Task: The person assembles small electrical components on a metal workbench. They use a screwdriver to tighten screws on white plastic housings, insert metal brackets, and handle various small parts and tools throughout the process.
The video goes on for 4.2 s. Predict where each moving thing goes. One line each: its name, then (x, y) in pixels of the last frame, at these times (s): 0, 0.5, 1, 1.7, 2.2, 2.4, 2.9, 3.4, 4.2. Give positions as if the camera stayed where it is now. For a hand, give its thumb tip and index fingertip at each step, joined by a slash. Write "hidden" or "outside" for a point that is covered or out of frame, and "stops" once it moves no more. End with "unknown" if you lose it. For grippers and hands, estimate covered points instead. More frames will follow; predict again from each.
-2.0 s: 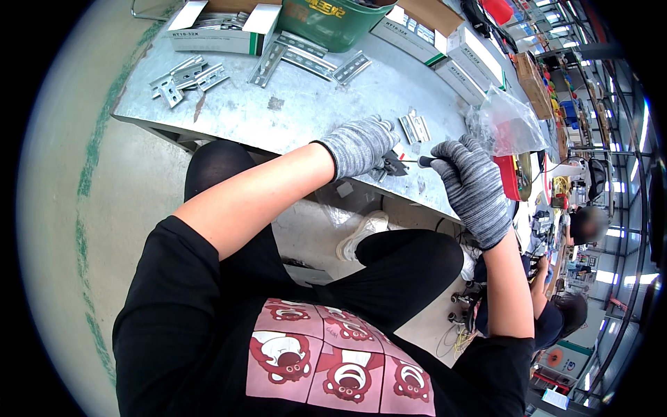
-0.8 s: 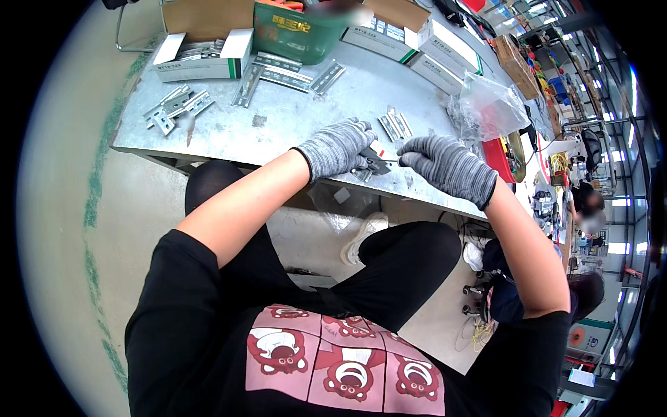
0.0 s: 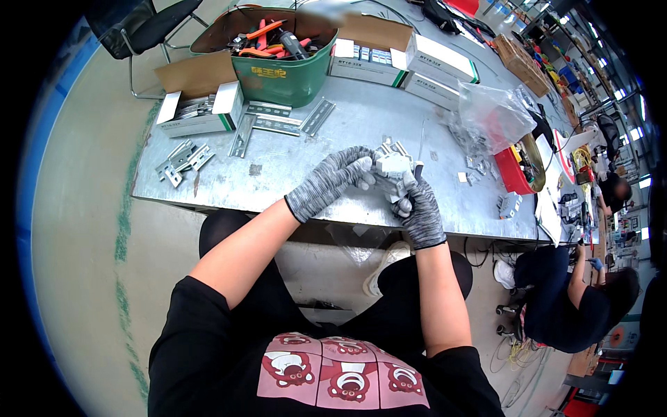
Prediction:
black and white handled screwdriver: (419, 165) (401, 146) (420, 158) (513, 198) (502, 163) (475, 141) (464, 122) (452, 135) (433, 158)
fuse holder and rail assembly: (393, 169) (387, 169) (390, 164) (516, 202) stops
left hand: (370, 164)/(376, 162) (373, 169)/(370, 158) (368, 165)/(365, 158) (353, 180)/(361, 167) (353, 181)/(360, 167) (348, 181)/(353, 166) (350, 177)/(355, 165) (359, 181)/(360, 169) (223, 96)/(224, 87)
right hand: (406, 171)/(396, 170) (397, 173)/(381, 174) (404, 168)/(392, 160) (501, 204)/(513, 204) (488, 165)/(494, 162) (461, 141)/(473, 141) (450, 115)/(449, 115) (477, 158)/(476, 157) (438, 161)/(444, 155)

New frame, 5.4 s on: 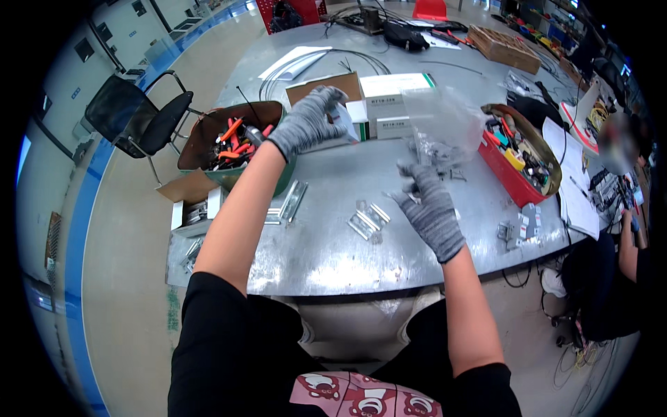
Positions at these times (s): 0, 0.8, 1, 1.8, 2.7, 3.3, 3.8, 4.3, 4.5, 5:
white fuse holder with red indicator: hidden (382, 208) (373, 215) (368, 234) (377, 241) (377, 247) (378, 272) (373, 271) (375, 268) (372, 258)
short metal DIN rail: (361, 227) (364, 231) (357, 248) (361, 249) hidden hidden (362, 281) (362, 277) (362, 275) (359, 267)
left hand: (341, 130)/(343, 101) (355, 239)/(356, 225) (352, 257)/(348, 243) (362, 256)/(358, 241) (358, 256)/(370, 243) (365, 255)/(367, 239) (364, 266)/(357, 254) (364, 262)/(358, 251) (363, 259)/(357, 248) (362, 252)/(363, 231)
right hand: (393, 195)/(399, 171) (395, 222)/(391, 184) (382, 231)/(379, 192) (367, 254)/(363, 210) (377, 260)/(367, 221) (375, 271)/(369, 228) (377, 291)/(364, 250) (371, 289)/(359, 249) (374, 289)/(356, 245) (375, 282)/(357, 217)

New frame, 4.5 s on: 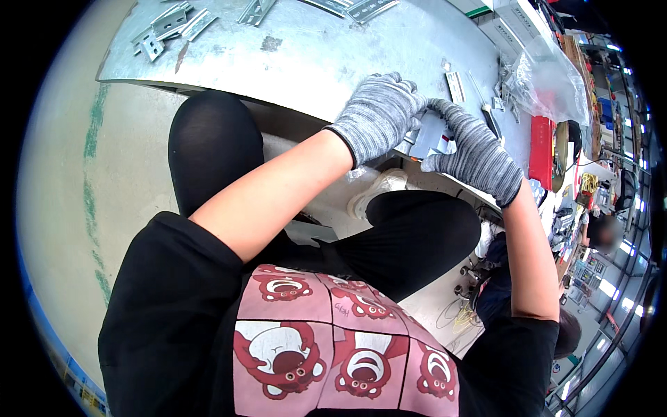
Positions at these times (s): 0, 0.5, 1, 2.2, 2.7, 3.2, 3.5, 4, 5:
black and white handled screwdriver: (487, 108) (487, 108) (487, 108) (447, 173) (458, 146) (452, 145) (440, 183) (454, 184) (524, 143)
white fuse holder with red indicator: (430, 139) (429, 126) (423, 124) (429, 123) (430, 121) (432, 120) (438, 128) (432, 126) (437, 112)
left hand: (415, 120)/(410, 103) (416, 111)/(431, 91) (416, 106)/(421, 94) (408, 106)/(423, 90) (410, 106)/(425, 92) (418, 108)/(426, 96) (417, 117)/(437, 99) (417, 115)/(425, 98) (422, 109)/(422, 93)
right hand: (425, 162)/(430, 102) (422, 154)/(445, 76) (485, 124)/(499, 114) (461, 181)/(465, 179) (472, 136)/(475, 139) (461, 138)/(471, 136) (442, 169)/(448, 163) (472, 196)/(468, 187) (521, 155)/(510, 138)

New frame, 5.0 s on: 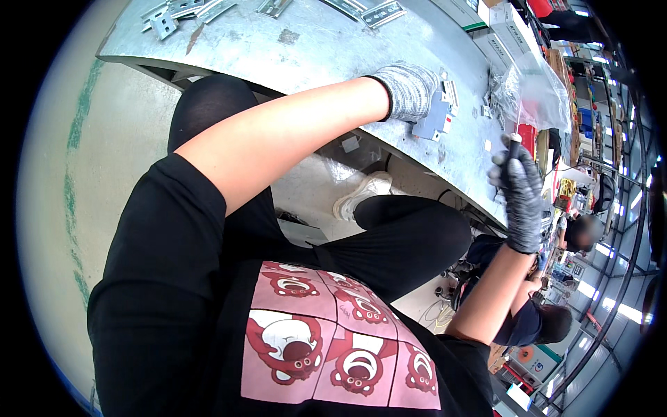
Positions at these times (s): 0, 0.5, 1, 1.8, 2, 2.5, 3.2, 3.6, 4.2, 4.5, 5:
black and white handled screwdriver: (514, 146) (464, 131) (457, 171) (448, 163) (445, 154) (454, 139) (450, 134) (447, 136) (452, 123) (423, 112) (421, 110)
white fuse holder with red indicator: (434, 116) (431, 115) (430, 116) (429, 118) (429, 121) (432, 118) (431, 116) (429, 116) (448, 118) (460, 121) (463, 122)
left hand: (421, 112)/(420, 97) (418, 108)/(426, 85) (415, 103)/(418, 92) (411, 107)/(415, 93) (411, 108)/(416, 94) (420, 99)/(434, 81) (418, 102)/(429, 92) (427, 97)/(431, 91) (406, 113)/(418, 94) (387, 113)/(401, 93) (391, 117)/(403, 94)
right hand: (512, 156)/(501, 142) (462, 144)/(464, 130) (466, 182)/(467, 173) (458, 173)/(458, 162) (456, 160)/(460, 155) (464, 138)/(466, 128) (458, 134)/(459, 126) (458, 137)/(457, 126) (428, 136)/(445, 120) (403, 137)/(423, 112) (404, 135)/(420, 111)

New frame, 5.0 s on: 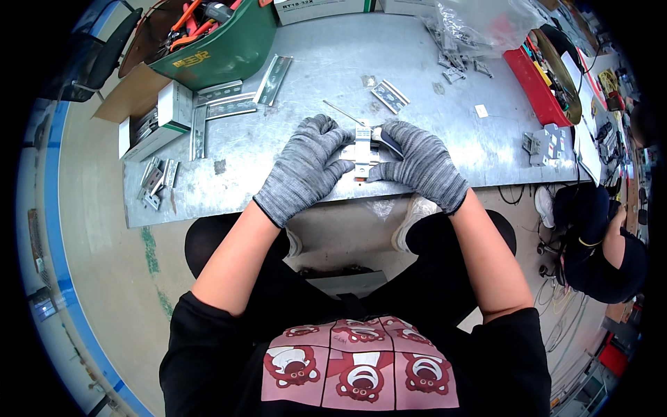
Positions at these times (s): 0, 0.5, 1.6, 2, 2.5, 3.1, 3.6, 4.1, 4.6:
black and white handled screwdriver: (376, 133) (376, 131) (465, 66) (364, 103) (381, 131) (390, 127) (394, 125) (419, 124) (421, 124)
white fuse holder with red indicator: (363, 152) (362, 151) (366, 152) (366, 152) (366, 151) (370, 147) (369, 150) (396, 141) (399, 142)
small gray end clamp: hidden hidden (454, 78) (343, 121) (347, 133) (361, 150) (365, 152) hidden hidden
left hand: (346, 165)/(344, 134) (351, 165)/(344, 139) (341, 157)/(337, 115) (340, 135)/(331, 115) (351, 143)/(335, 129) (360, 163)/(353, 134) (355, 161)/(360, 134) (376, 160)/(380, 128) (377, 156)/(377, 126)
right hand: (367, 175)/(380, 133) (373, 175)/(378, 129) (452, 82)/(456, 73) (359, 128)/(363, 98) (368, 180)/(371, 109) (371, 173)/(377, 114) (377, 171)/(378, 114) (392, 146)/(402, 130) (391, 148)/(403, 130)

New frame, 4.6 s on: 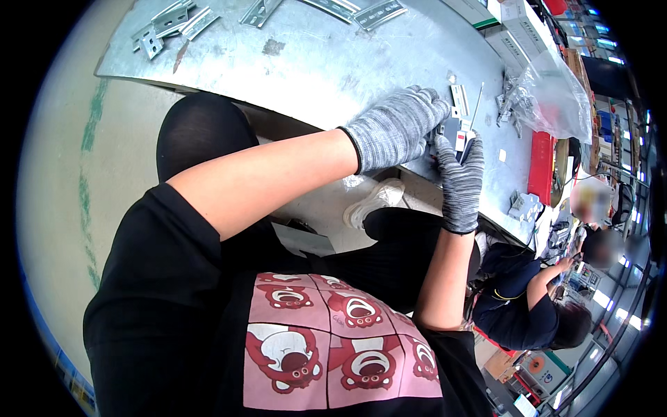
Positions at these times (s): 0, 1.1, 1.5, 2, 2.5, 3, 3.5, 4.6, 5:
black and white handled screwdriver: (470, 136) (510, 120) (452, 103) (439, 111) (443, 106) (442, 105) (427, 110) (451, 119) (451, 116)
white fuse holder with red indicator: (454, 139) (438, 122) (438, 119) (435, 120) (436, 119) (436, 116) (418, 123) (440, 145) (434, 135)
short metal DIN rail: hidden (423, 120) (421, 118) (418, 119) (418, 119) (409, 125) (400, 131) (449, 121) (436, 126)
small gray end clamp: hidden (489, 117) (439, 111) (430, 122) (429, 119) hidden hidden (434, 128) (424, 126)
left hand: (421, 136)/(438, 114) (398, 121)/(417, 102) (402, 120)/(416, 100) (399, 120)/(412, 99) (393, 117)/(407, 97) (392, 110)/(408, 93) (390, 112)/(401, 81) (401, 126)/(438, 129) (406, 130)/(442, 106)
right hand: (436, 137)/(449, 129) (495, 119)/(500, 119) (441, 111)/(449, 106) (431, 130)/(439, 107) (432, 127)/(439, 99) (431, 120)/(442, 91) (420, 133)/(419, 110) (432, 144)/(446, 116) (443, 131)/(442, 113)

